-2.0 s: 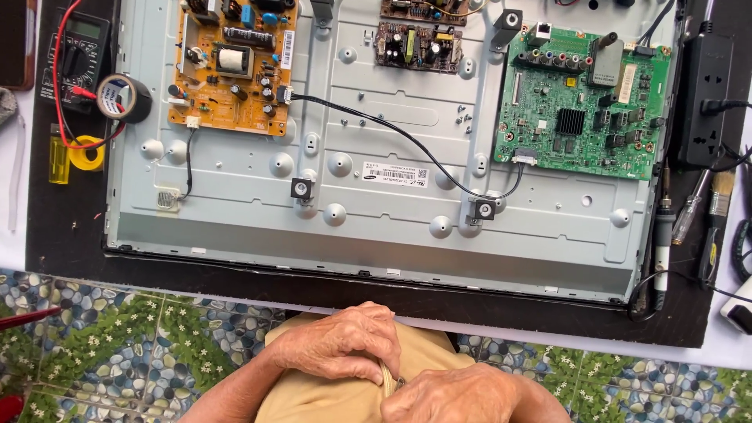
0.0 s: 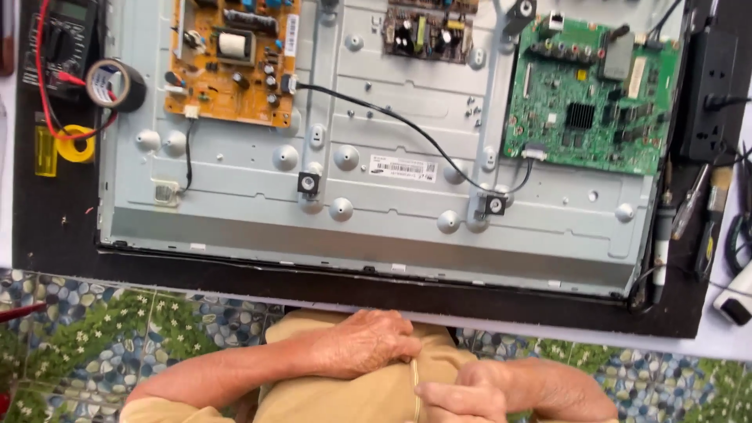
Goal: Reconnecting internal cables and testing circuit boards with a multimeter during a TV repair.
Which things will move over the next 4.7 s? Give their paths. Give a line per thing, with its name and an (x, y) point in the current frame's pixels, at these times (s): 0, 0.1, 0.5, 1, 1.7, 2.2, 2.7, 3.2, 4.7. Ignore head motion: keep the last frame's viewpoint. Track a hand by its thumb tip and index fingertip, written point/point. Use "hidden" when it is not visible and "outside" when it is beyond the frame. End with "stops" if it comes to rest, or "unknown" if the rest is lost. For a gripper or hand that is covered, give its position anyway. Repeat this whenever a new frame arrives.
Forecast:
left hand: (408, 365)/(394, 366) (407, 371)/(396, 370) (400, 362)/(400, 359) (423, 299)/(435, 295) (426, 265)/(431, 266) (408, 271)/(416, 265) (315, 242)/(318, 237) (295, 246)/(295, 242) (288, 239)/(300, 231)
right hand: (477, 393)/(450, 389) (438, 405)/(426, 403) (396, 391)/(389, 378) (547, 199)/(554, 188) (541, 167)/(539, 153) (538, 167)/(532, 149) (449, 141)/(443, 131) (375, 91)/(370, 91) (418, 89)/(421, 90)

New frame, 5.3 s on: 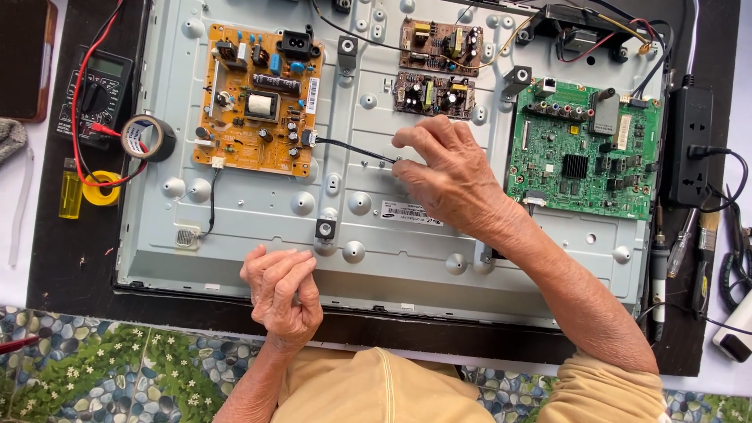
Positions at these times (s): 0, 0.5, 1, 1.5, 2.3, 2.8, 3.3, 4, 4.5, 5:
right hand: (401, 160)/(407, 168) (402, 146)/(400, 156) (409, 156)/(400, 163) (429, 140)/(443, 143) (376, 162)/(374, 169) (374, 158)/(370, 162) (370, 162)/(374, 169) (382, 169)/(381, 174) (379, 176)/(378, 179) (380, 183)/(383, 181)

